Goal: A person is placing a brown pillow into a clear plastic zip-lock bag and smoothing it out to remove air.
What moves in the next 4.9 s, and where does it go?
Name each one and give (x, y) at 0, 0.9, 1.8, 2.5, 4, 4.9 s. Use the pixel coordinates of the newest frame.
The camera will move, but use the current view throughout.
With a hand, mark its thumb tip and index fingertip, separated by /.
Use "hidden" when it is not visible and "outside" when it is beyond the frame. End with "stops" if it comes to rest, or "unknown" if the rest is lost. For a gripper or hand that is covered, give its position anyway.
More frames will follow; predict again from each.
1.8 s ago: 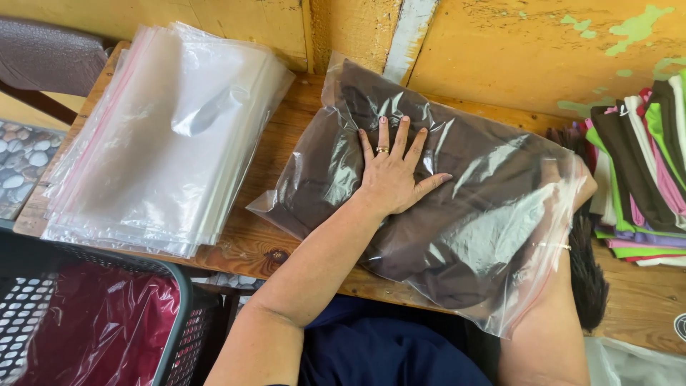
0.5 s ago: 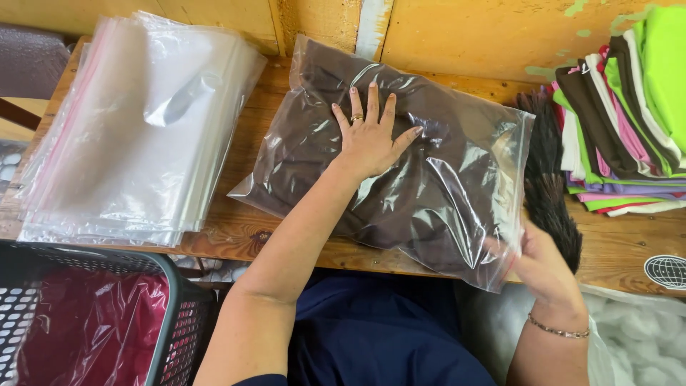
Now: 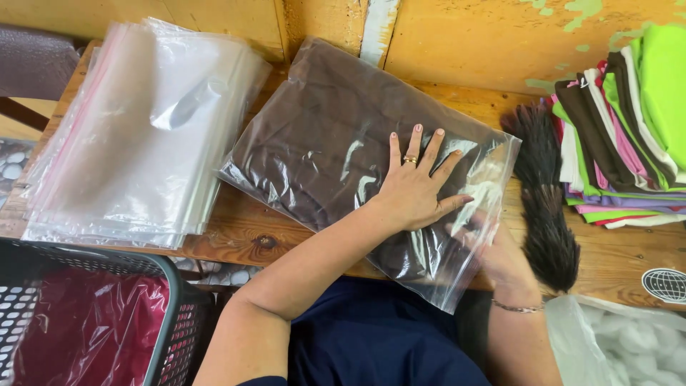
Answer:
brown pillow in a clear zip-lock bag: (370, 172) (367, 164) (355, 163) stops
left hand: (469, 198)/(458, 152) (464, 222)/(469, 177) (464, 212)/(455, 161) (466, 197)/(449, 154) (461, 189)/(450, 158) (458, 195)/(452, 156)
right hand: (449, 229)/(450, 203) (547, 143)/(498, 146) (476, 116)/(474, 127) (461, 242)/(454, 224) (473, 229)/(461, 209) (469, 246)/(460, 252)

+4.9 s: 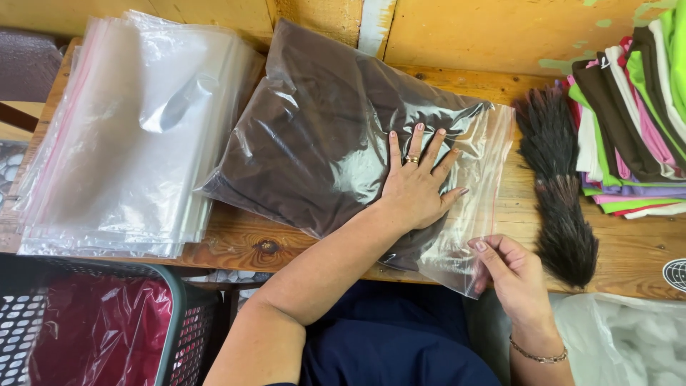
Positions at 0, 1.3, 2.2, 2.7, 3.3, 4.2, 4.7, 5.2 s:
brown pillow in a clear zip-lock bag: (356, 155) (365, 177) (368, 166) (372, 167) (394, 190) (405, 188) stops
left hand: (466, 190)/(459, 148) (414, 194)/(397, 150) (398, 131)/(386, 96) (400, 135)/(388, 100) (398, 130)/(376, 90) (379, 143)/(353, 106) stops
right hand: (478, 243)/(468, 248) (429, 211)/(461, 172) (399, 154)/(420, 120) (400, 159)/(422, 123) (442, 165)/(467, 127) (405, 159)/(428, 127) (403, 161)/(425, 132) (403, 166)/(424, 135)

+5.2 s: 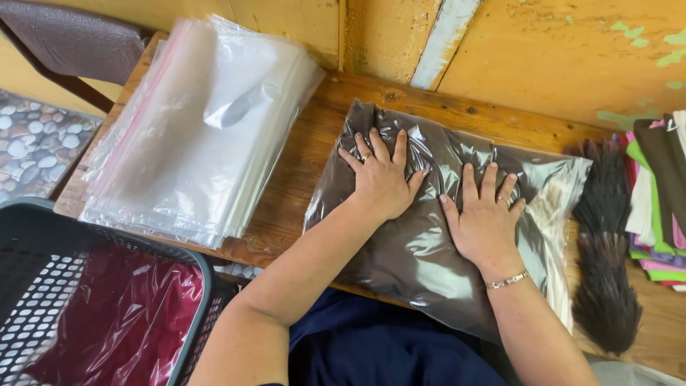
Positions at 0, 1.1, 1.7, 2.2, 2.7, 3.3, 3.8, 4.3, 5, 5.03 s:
left hand: (423, 173)/(400, 134) (423, 154)/(399, 121) (441, 161)/(428, 131) (436, 165)/(428, 138) (431, 171)/(421, 132) (442, 165)/(434, 131) (425, 155)/(420, 127) (417, 201)/(412, 161) stops
right hand: (443, 196)/(468, 169) (445, 169)/(474, 140) (445, 173)/(472, 141) (448, 184)/(472, 152) (491, 169)/(523, 147) (462, 169)/(490, 150) (478, 185)/(509, 151) (423, 218)/(446, 181) stops

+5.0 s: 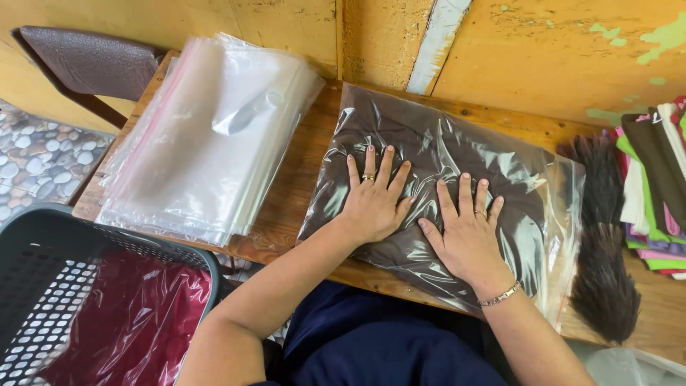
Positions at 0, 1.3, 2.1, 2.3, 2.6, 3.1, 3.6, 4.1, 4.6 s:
brown pillow in a clear zip-lock bag: (442, 204) (450, 185) (447, 191) (445, 197) (446, 193) (446, 223) stops
left hand: (412, 197)/(408, 162) (418, 207)/(410, 172) (418, 150)/(411, 119) (422, 170)/(415, 140) (425, 161)/(417, 131) (408, 184)/(392, 175) (432, 160)/(427, 130) stops
right hand: (420, 217)/(440, 179) (418, 222)/(436, 186) (454, 166)/(478, 138) (442, 182)/(465, 153) (445, 169)/(469, 144) (468, 204)/(486, 181) (447, 161)/(465, 133) stops

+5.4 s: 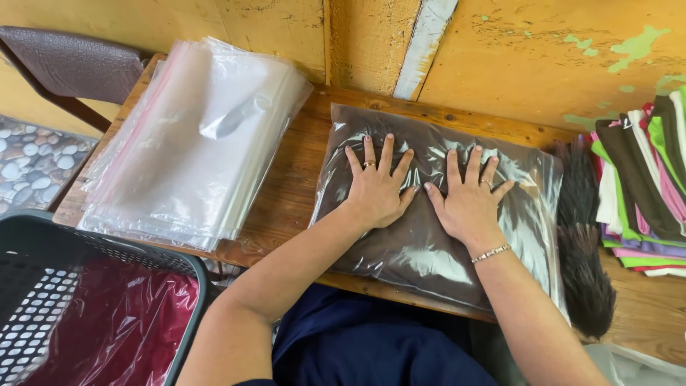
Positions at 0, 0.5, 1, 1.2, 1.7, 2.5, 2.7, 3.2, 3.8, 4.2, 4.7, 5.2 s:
brown pillow in a clear zip-lock bag: (435, 212) (440, 211) (439, 217) (431, 214) (431, 209) (424, 210) (427, 211) (430, 203) (426, 207) (432, 192) (419, 216) (421, 211)
left hand: (414, 190)/(409, 154) (416, 193)/(409, 161) (412, 186)/(402, 171) (422, 191)/(417, 162) (420, 199)/(415, 168) (402, 183)/(404, 157) (406, 228)/(406, 189) (412, 214)/(409, 176) (401, 188)/(394, 158) (408, 192)/(401, 158) (391, 190)/(370, 180) (414, 155)/(401, 125)
right hand: (428, 183)/(453, 153) (428, 186)/(449, 157) (442, 194)/(455, 166) (469, 192)/(493, 164) (441, 198)/(462, 171) (460, 214)/(493, 179) (422, 240)/(446, 208) (423, 223)/(446, 189) (469, 227)/(499, 197) (456, 213)/(484, 187) (482, 205)/(495, 207) (449, 160)/(466, 141)

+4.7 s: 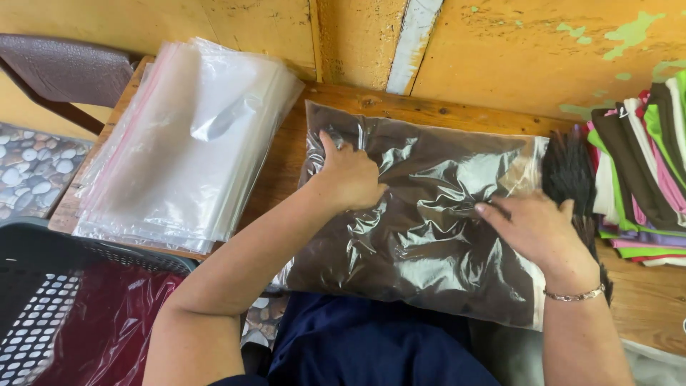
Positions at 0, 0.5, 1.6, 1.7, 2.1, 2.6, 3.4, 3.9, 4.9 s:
brown pillow in a clear zip-lock bag: (414, 214) (416, 208) (413, 215) (412, 215) (412, 223) (486, 113) (417, 178) (417, 188) (409, 225)
left hand: (384, 189)/(363, 180) (406, 154)/(392, 123) (409, 160)/(397, 134) (401, 144)/(392, 128) (377, 164)/(380, 127) (372, 112)/(385, 124) (416, 175)/(407, 140) (417, 191)/(407, 155) (393, 171)/(375, 137)
right hand: (475, 202)/(490, 202) (442, 156)/(459, 136) (442, 169)/(459, 147) (447, 164)/(462, 144) (461, 171)/(477, 137) (545, 199)/(563, 180) (437, 177)/(465, 152) (438, 188)/(466, 163) (442, 178)/(461, 153)

